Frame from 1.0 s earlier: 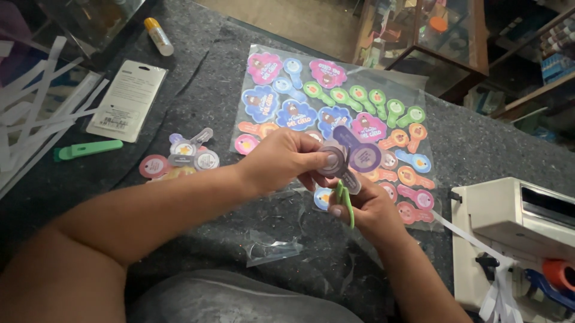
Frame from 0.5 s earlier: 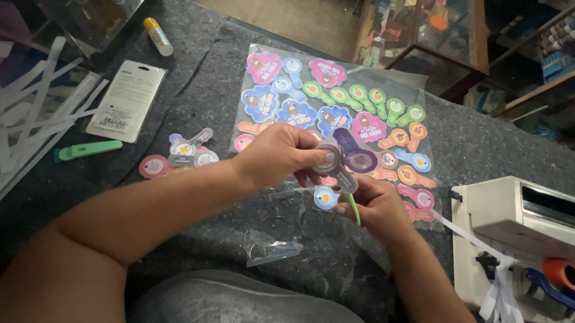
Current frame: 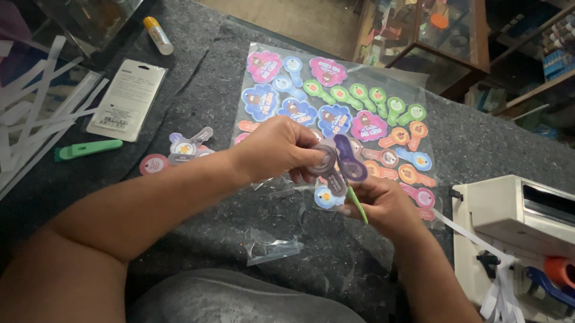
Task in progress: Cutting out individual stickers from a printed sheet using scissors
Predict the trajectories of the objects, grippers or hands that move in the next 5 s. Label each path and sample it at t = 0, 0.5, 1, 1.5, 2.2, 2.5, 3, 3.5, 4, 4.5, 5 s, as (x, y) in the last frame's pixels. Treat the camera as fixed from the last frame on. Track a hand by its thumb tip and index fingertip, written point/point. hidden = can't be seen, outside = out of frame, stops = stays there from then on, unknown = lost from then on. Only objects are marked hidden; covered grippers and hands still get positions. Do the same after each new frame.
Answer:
green-handled scissors: (349, 188) (346, 189) (347, 185) (347, 191) (343, 182) (339, 178) (343, 177) (343, 180) (343, 183) stops
grey sticker with yellow star: (324, 161) (321, 166) (326, 159) (321, 147) (326, 160) (324, 159) (324, 155) (324, 155) (323, 157) (320, 158) (314, 160)
purple sticker: (349, 161) (346, 166) (353, 160) (343, 157) (350, 160) (349, 157) (351, 157) (350, 159) (350, 161) (347, 165) (333, 164)
left hand: (324, 160)/(323, 164) (323, 168)/(319, 172) (328, 165)/(323, 168) (316, 155)/(317, 149) (323, 168)/(327, 163) (321, 169)/(326, 166) (318, 163)/(326, 162) (315, 165)/(327, 163) (314, 168)/(329, 163) (309, 167)/(329, 160) (305, 166)/(326, 161)
right hand: (334, 212)/(334, 191) (335, 214)/(334, 193) (341, 211)/(339, 189) (347, 216)/(336, 209) (344, 203)/(329, 193) (335, 196)/(330, 186) (336, 199)/(330, 183) (337, 203)/(333, 188) (335, 206)/(332, 187) (333, 207)/(332, 190) (332, 209)/(331, 194)

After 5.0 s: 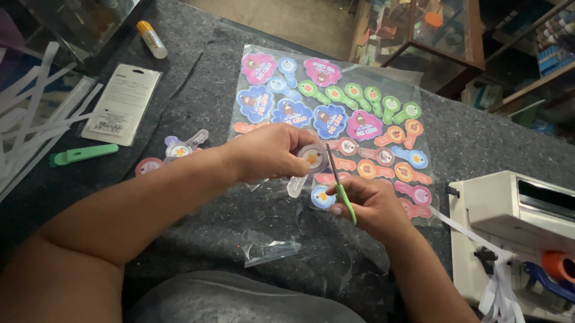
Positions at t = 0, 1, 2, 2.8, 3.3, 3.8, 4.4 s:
green-handled scissors: (339, 185) (368, 162) (359, 189) (359, 189) (359, 189) (359, 189) hidden
grey sticker with yellow star: (310, 161) (228, 145) stops
purple sticker: (329, 164) (309, 163) (315, 145) (319, 140) (312, 139) (315, 139) (311, 131)
mate cup with metal straw: hidden hidden outside outside outside (483, 304) (315, 200)
left hand: (301, 166)/(322, 161) (296, 155)/(289, 145) (307, 153)/(300, 150) (302, 147)/(293, 155) (301, 150)/(295, 151) (300, 147)/(299, 144) (301, 142)/(303, 147)
right hand: (329, 209)/(328, 194) (353, 186)/(363, 174) (368, 228)/(373, 218) outside outside unknown

